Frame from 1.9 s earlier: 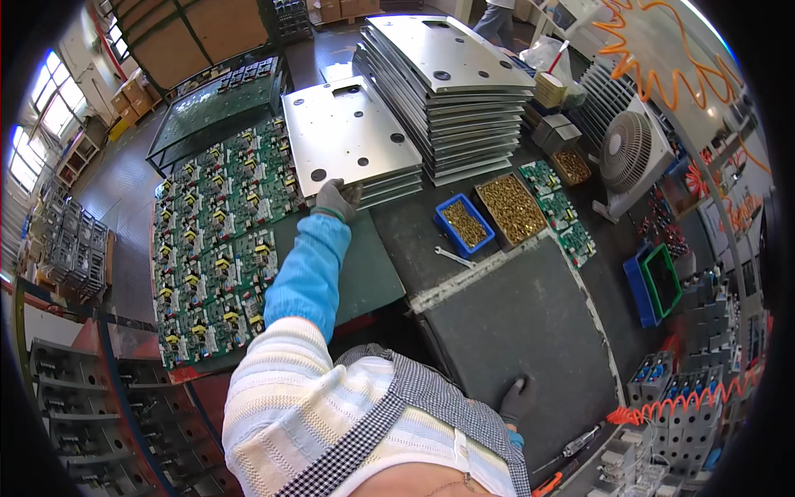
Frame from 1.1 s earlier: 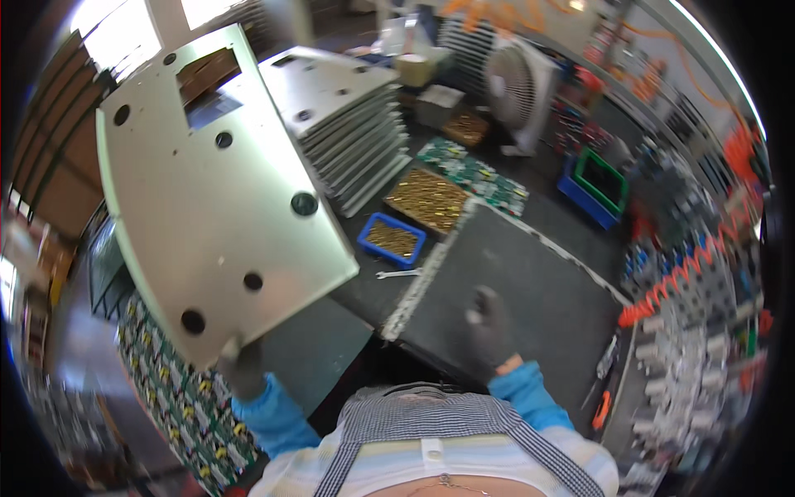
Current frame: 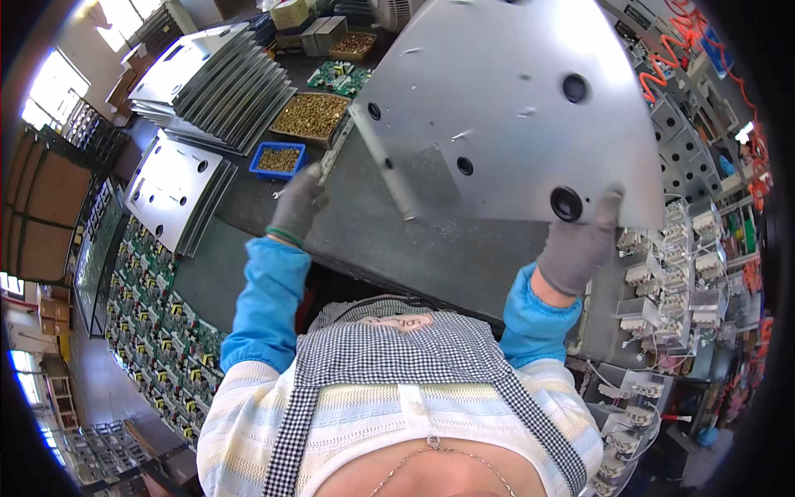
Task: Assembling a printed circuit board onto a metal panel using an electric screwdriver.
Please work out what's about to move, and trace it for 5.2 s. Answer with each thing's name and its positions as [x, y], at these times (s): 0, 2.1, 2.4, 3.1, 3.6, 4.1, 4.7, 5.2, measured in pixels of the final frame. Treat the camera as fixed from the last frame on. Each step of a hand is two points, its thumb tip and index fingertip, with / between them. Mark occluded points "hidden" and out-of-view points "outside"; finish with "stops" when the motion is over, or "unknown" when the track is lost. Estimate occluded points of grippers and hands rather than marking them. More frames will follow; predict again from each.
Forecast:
silver metal panel with holes: [515, 124] [427, 214] stops
green printed circuit board: hidden [486, 203] [473, 195] stops
orange electric screwdriver: [569, 294] [569, 294] [569, 294] [569, 294] [569, 294] [569, 294] [569, 294] [616, 197]
left hand: [311, 167]/[318, 168] [455, 212]/[444, 196] [445, 218]/[447, 220] [440, 218]/[437, 220] [438, 219]/[437, 222] [295, 159]/[283, 149] [289, 163]/[278, 159] [296, 143]/[300, 141]
right hand: [615, 195]/[611, 172] [499, 211]/[498, 197] [487, 198]/[486, 188] [486, 201]/[491, 196] [484, 202]/[488, 195] [579, 284]/[578, 266] [571, 271]/[567, 256] [605, 184]/[598, 170]

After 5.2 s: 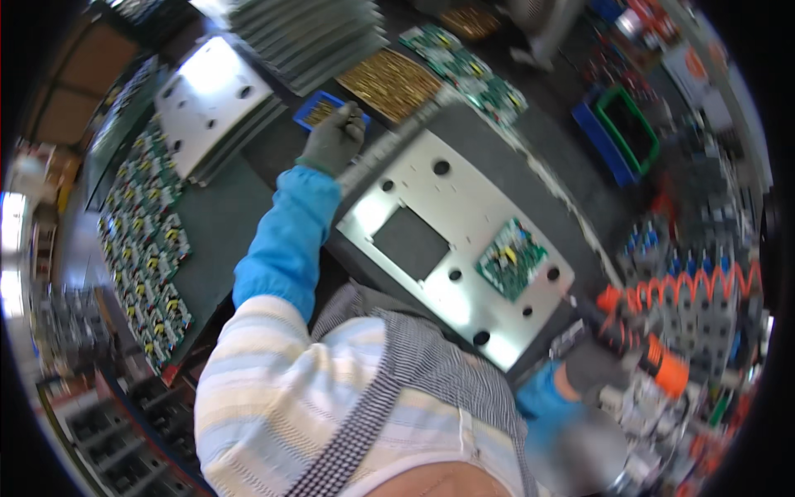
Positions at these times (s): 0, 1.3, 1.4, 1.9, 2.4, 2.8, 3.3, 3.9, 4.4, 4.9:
orange electric screwdriver: [640, 350] [584, 321] [581, 325] [587, 325] [591, 320] [618, 291] [611, 281] [621, 258] [597, 293] [591, 295]
left hand: [347, 107]/[352, 106] [474, 276]/[473, 283] [472, 272]/[473, 280] [469, 261]/[475, 273] [474, 256]/[483, 269] [467, 255]/[465, 252] [470, 260]/[466, 258] [462, 242]/[465, 248] [459, 235]/[474, 251] [465, 241]/[475, 251]
right hand: [639, 347]/[642, 323] [592, 317]/[598, 292] [593, 323]/[599, 299] [595, 320]/[610, 295] [592, 312]/[611, 288] [610, 267]/[637, 272] [592, 253]/[624, 250] [592, 242]/[612, 229] [596, 292]/[615, 254] [587, 286]/[610, 261]

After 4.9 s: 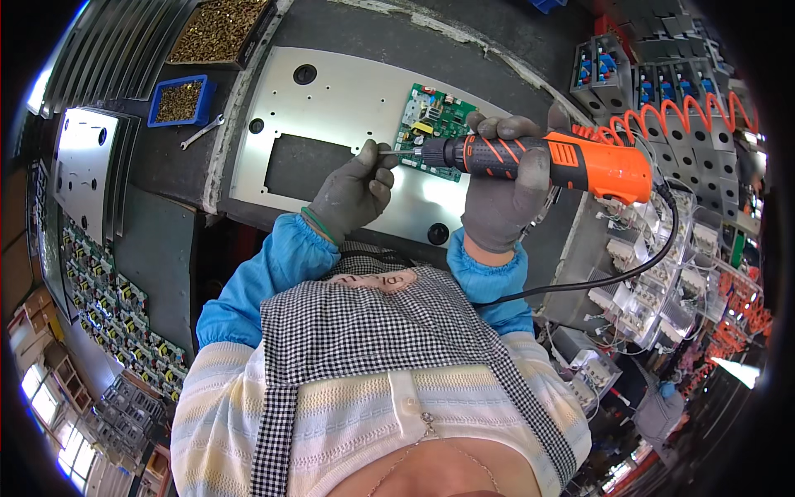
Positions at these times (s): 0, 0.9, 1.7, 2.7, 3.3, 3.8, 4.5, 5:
orange electric screwdriver: [548, 160] [540, 161] [538, 167] [500, 174] [496, 142] [521, 157] [537, 92] [508, 83]
left hand: [366, 145]/[384, 150] [370, 148]/[389, 154] [371, 153]/[387, 158] [371, 183]/[383, 181] [359, 164]/[375, 175] [368, 161]/[380, 177] [369, 163]/[384, 162] [371, 165]/[385, 163]
right hand: [532, 153]/[560, 108] [532, 153]/[553, 118] [522, 155]/[550, 125] [439, 161]/[488, 116] [412, 155]/[459, 92] [497, 146]/[522, 105] [504, 69]/[553, 55] [452, 65]/[510, 41]

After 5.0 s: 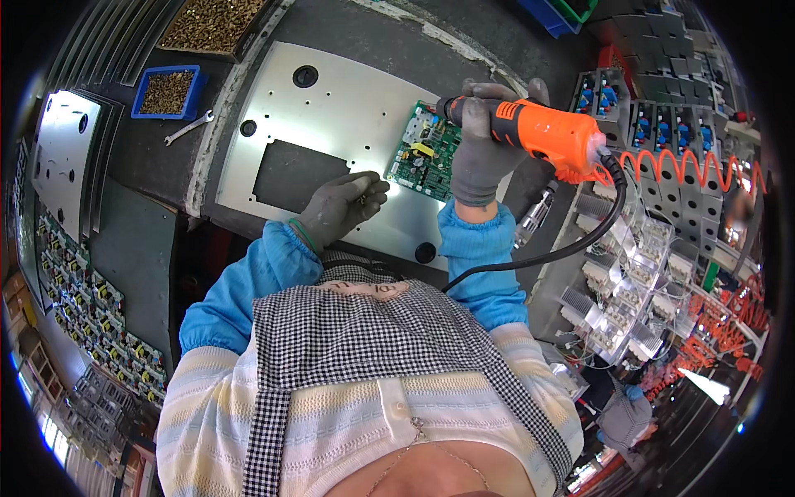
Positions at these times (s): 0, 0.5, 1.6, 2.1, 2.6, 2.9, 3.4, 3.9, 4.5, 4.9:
orange electric screwdriver: [524, 127] [509, 74] [522, 343] [518, 386] [506, 398] [514, 401] [560, 346] [555, 341] [553, 330] [540, 339]
left hand: [365, 181]/[377, 178] [360, 171]/[372, 175] [349, 180]/[364, 195] [343, 192]/[361, 207] [345, 212]/[363, 230] [351, 216]/[373, 230] [362, 239]/[375, 231] [364, 235]/[374, 223] [221, 136]/[232, 134] [225, 36]/[206, 19]
right hand: [472, 100]/[533, 82] [455, 64]/[497, 43] [507, 233]/[551, 179] [522, 259]/[554, 202] [515, 273]/[537, 220] [517, 283]/[543, 227] [538, 252]/[570, 233] [490, 223]/[508, 215] [513, 240]/[551, 205] [528, 302]/[554, 284]

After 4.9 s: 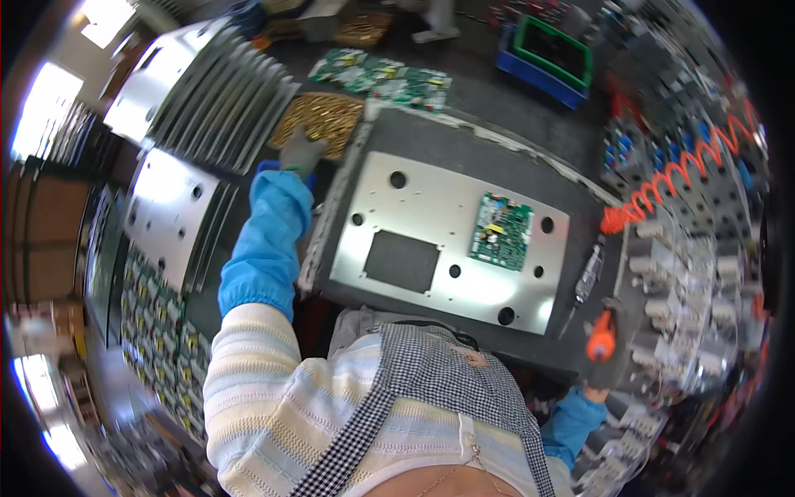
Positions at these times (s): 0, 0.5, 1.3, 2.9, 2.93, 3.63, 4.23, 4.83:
silver metal panel with holes: [455, 242] [455, 242] [455, 242] [455, 242] [455, 242] [455, 242] [452, 243] [551, 270]
green printed circuit board: [501, 231] [501, 231] [501, 231] [501, 231] [501, 231] [501, 231] [501, 231] [552, 239]
orange electric screwdriver: [602, 335] [578, 341] [590, 338] stops
silver pneumatic screwdriver with coiled hose: [589, 273] [589, 273] [592, 266] [507, 336] [507, 336] [510, 345] [550, 351] [661, 309]
left hand: [319, 143]/[300, 127] [282, 122]/[276, 117] [275, 116]/[286, 116] [421, 209]/[425, 215] [421, 209]/[425, 214] [434, 229]/[436, 239] [408, 313]/[403, 287] [501, 259]/[470, 231]
right hand: [594, 328]/[611, 306] [582, 338]/[580, 326] [575, 278]/[573, 272] [483, 345]/[474, 302] [482, 345]/[475, 300] [485, 355]/[481, 309] [533, 362]/[533, 312] [630, 322]/[656, 272]

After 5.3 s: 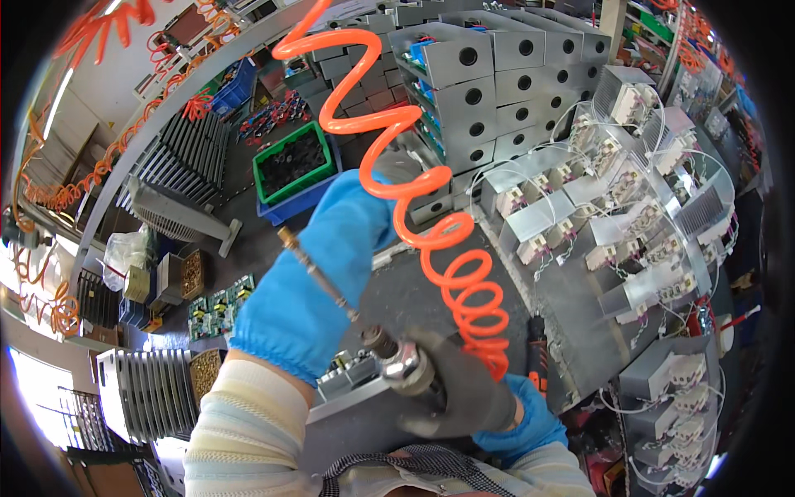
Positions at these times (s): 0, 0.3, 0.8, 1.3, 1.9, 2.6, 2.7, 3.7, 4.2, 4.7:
silver pneumatic screwdriver with coiled hose: [416, 376] [407, 376] [418, 366] [415, 364] [411, 347] [455, 456] [448, 456] [449, 468] [443, 478] outside
metal housing with circuit board: [420, 168] [408, 161] [282, 295] [295, 343] [308, 294] [310, 287] [306, 289] [308, 296] [306, 305] [313, 301]
left hand: [432, 170]/[424, 167] [432, 196]/[416, 189] [298, 273]/[284, 279] [281, 331]/[267, 322] [281, 278]/[277, 270] [285, 279]/[286, 275] [285, 278]/[289, 273] [287, 285]/[290, 278] [259, 256]/[269, 230] [298, 275]/[314, 278]
right hand: [404, 420]/[405, 330] [400, 424]/[398, 331] [404, 420]/[408, 325] [392, 409]/[419, 310] [394, 374]/[400, 288] [455, 481]/[453, 411] [451, 479]/[449, 412] [448, 461]/[425, 435] [449, 474]/[423, 447] outside/[410, 482]

